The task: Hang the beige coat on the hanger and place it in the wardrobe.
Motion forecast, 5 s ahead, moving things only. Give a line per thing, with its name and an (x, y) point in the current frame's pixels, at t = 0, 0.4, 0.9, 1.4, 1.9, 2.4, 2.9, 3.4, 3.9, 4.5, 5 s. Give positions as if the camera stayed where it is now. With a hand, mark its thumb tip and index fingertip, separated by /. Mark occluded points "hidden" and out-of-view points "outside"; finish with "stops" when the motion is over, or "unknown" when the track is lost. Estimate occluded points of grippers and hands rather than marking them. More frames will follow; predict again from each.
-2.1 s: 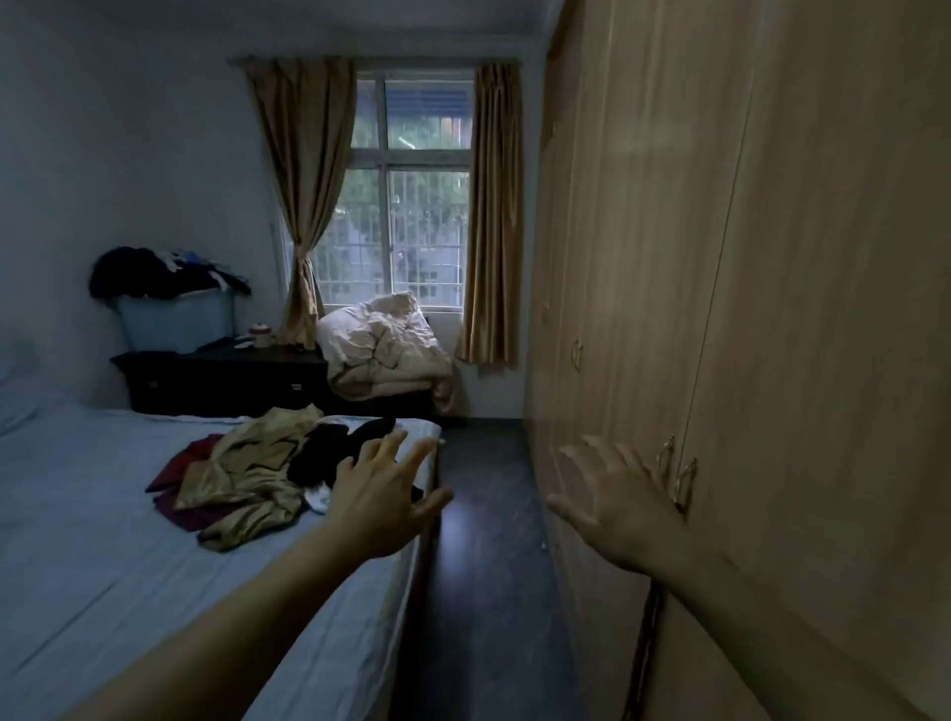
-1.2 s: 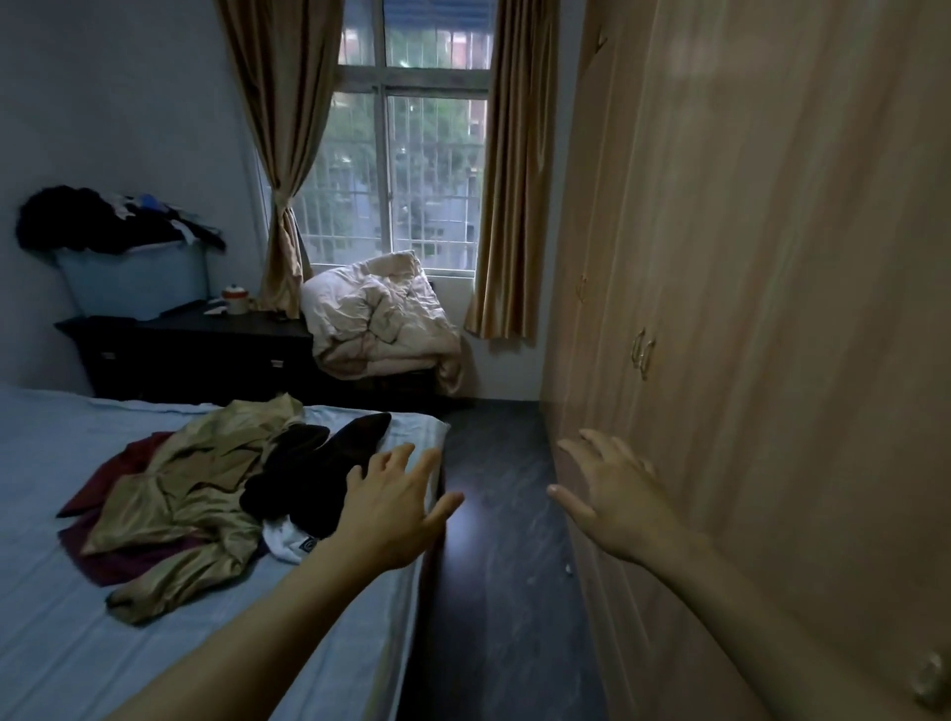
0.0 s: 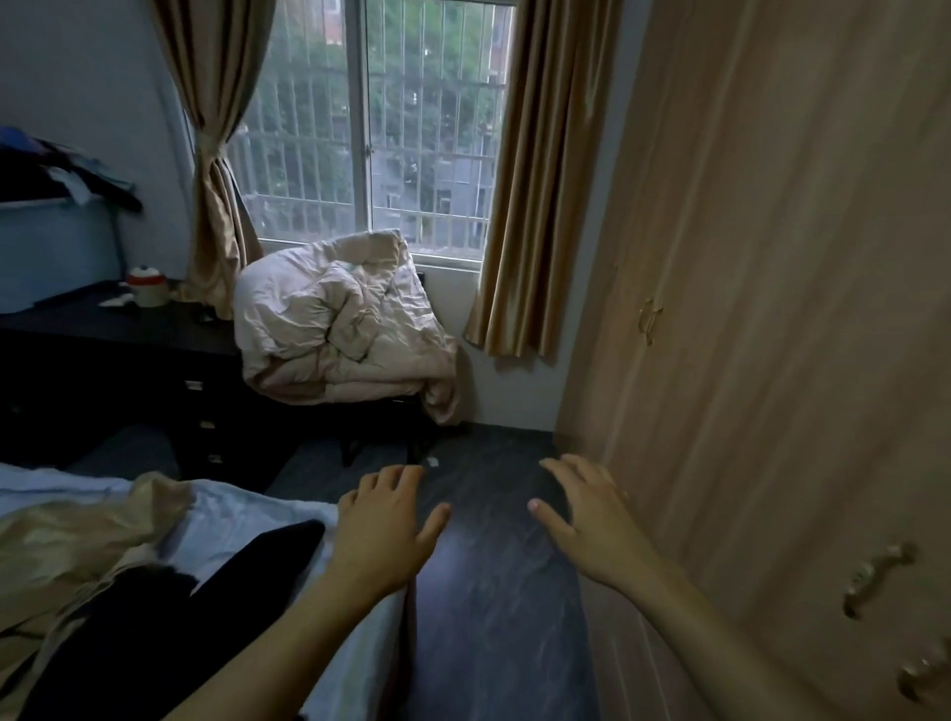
left hand: (448, 501)/(421, 462) (493, 379)/(472, 364) (461, 324)/(446, 318) (397, 302)/(380, 298) (325, 294)/(301, 293) (211, 313)/(179, 319) (132, 383)/(100, 404) (45, 410)/(25, 434) outside outside outside
right hand: (531, 497)/(543, 454) (534, 368)/(542, 342) (492, 312)/(498, 294) (424, 296)/(422, 284) (347, 284)/(336, 277) (230, 302)/(204, 293) (132, 361)/(92, 364) (12, 390)/outside outside outside outside

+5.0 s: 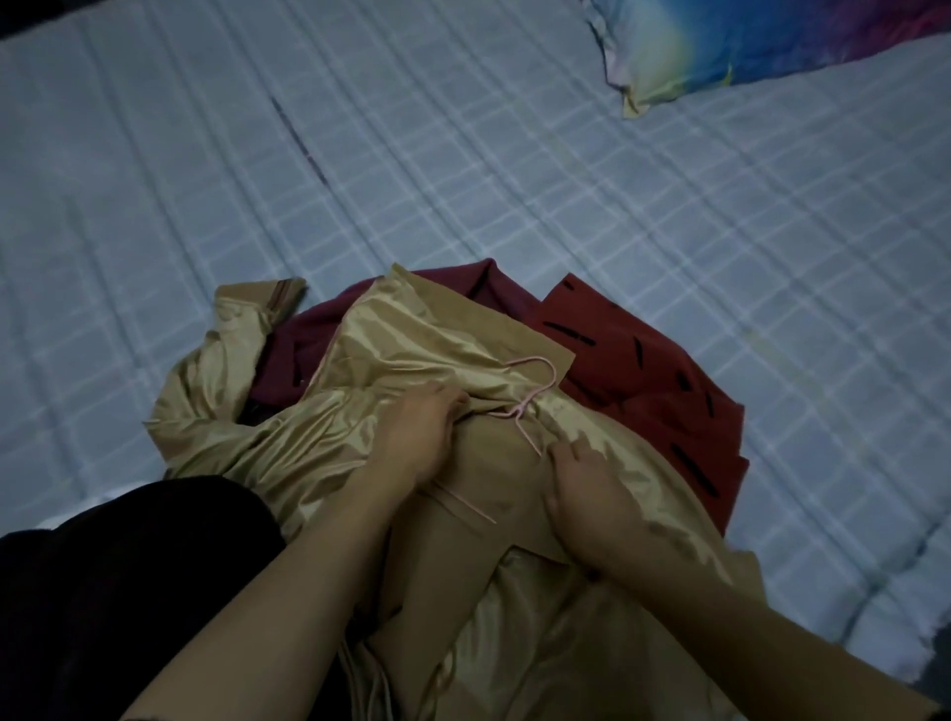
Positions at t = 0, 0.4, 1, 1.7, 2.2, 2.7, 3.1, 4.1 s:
beige coat on a pink hanger: (475, 528) (475, 528) (511, 554) hidden hidden hidden hidden hidden
left hand: (455, 406)/(466, 401) (455, 419)/(464, 399) (409, 350)/(421, 324) unknown
right hand: (548, 481)/(548, 443) (544, 471)/(537, 450) (627, 423)/(625, 402) unknown

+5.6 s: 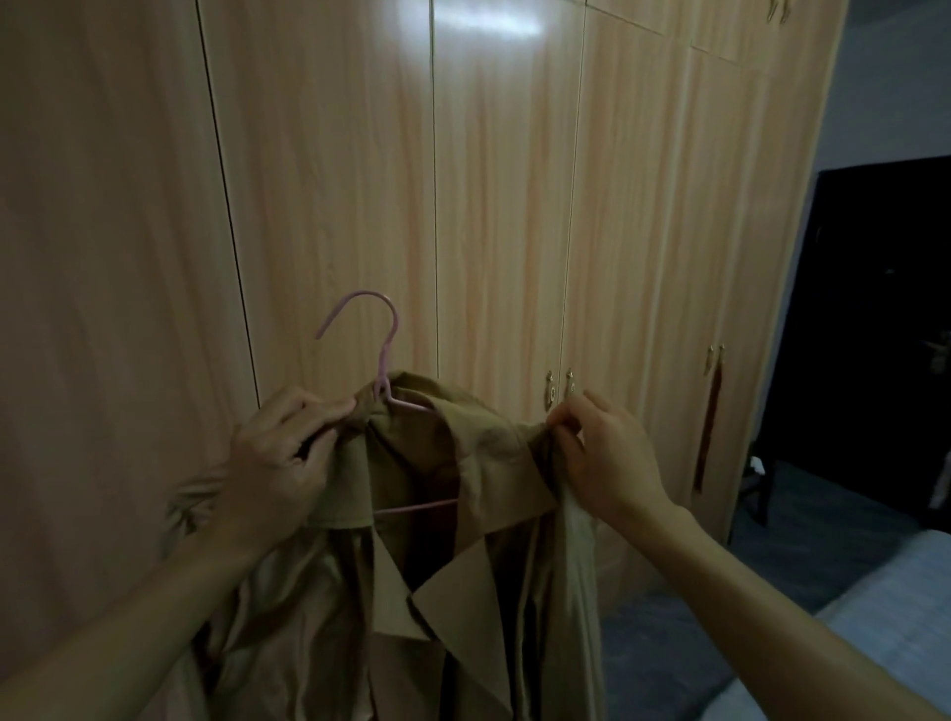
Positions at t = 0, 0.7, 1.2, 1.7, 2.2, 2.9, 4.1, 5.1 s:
beige coat on a pink hanger: (409, 580) (381, 603) (325, 606) (269, 624) (299, 611) (166, 606) (146, 507) (288, 545)
wooden wardrobe door: (339, 312) (339, 312) (339, 312) (339, 312) (339, 312) (339, 312) (363, 344) (434, 345)
left hand: (334, 424)/(345, 405) (319, 458)/(333, 436) (275, 454)/(289, 436) (334, 490)/(338, 499) (316, 465)/(319, 468) (65, 531)/(89, 502) (83, 456)/(96, 445) (268, 453)/(286, 448)
right hand: (561, 424)/(552, 425) (462, 474)/(442, 411) (401, 459)/(387, 446) (356, 480)/(344, 482) (296, 488)/(280, 468) (280, 451)/(272, 455) (262, 455)/(257, 419) (443, 494)/(439, 477)

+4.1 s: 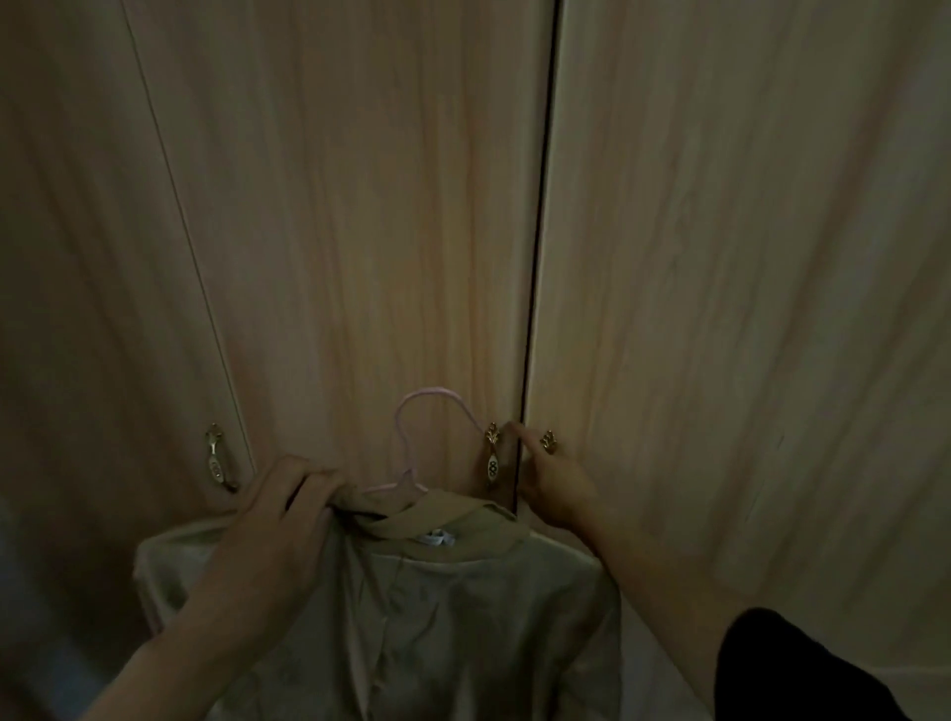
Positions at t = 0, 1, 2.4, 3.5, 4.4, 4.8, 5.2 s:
beige coat on a pink hanger: (401, 617) outside outside (626, 550) outside outside outside
wooden wardrobe door: (713, 342) outside outside stops
wooden wardrobe door: (371, 312) (371, 312) (371, 312) (372, 259) (335, 317) (178, 302) outside
left hand: (327, 501)/(344, 483) (627, 617)/(657, 607) (851, 654)/(839, 629) (506, 381)/(532, 341) (500, 498)/(499, 442) (291, 653)/(306, 576) outside
right hand: (521, 479)/(517, 422) outside outside (720, 468)/(711, 450) (810, 576)/(809, 558) (696, 629)/(704, 611) (494, 698)/(500, 697)

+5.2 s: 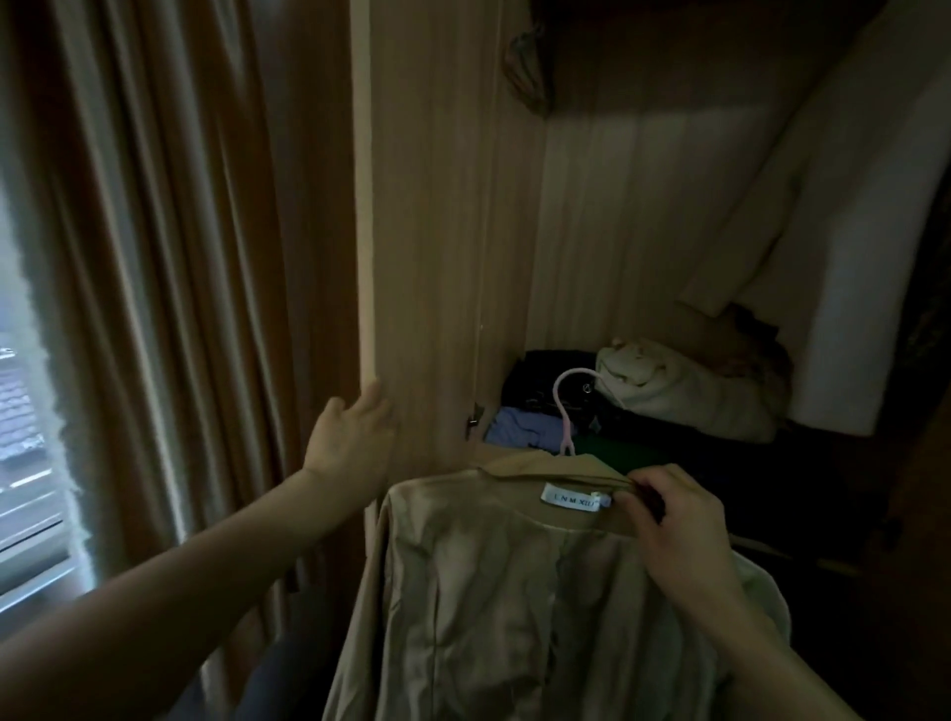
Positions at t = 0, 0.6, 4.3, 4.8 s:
beige coat on a pink hanger: (542, 602) (521, 583) (540, 124) (529, 130)
wooden wardrobe door: (423, 297) (407, 281) outside outside
left hand: (385, 444)/(396, 411) (348, 447)/(366, 393) unknown
right hand: (624, 497)/(628, 490) (600, 476)/(605, 472) (584, 46)/(586, 47) (562, 62)/(564, 56)

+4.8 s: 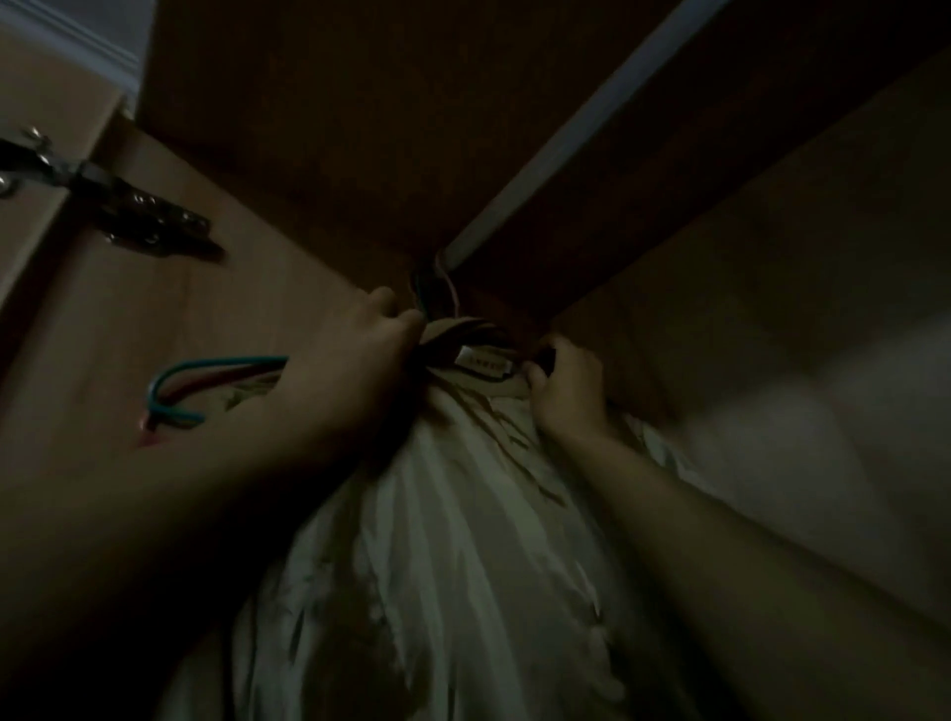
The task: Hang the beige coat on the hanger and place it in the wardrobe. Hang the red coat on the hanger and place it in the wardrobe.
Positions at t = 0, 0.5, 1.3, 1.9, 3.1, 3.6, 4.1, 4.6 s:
beige coat on a pink hanger: (453, 535) (431, 628) outside outside outside outside hidden hidden
left hand: (414, 360)/(416, 351) (415, 498)/(428, 399) outside/(480, 675) unknown
right hand: (528, 360)/(532, 350) (506, 518)/(540, 448) (642, 704)/(678, 556) unknown

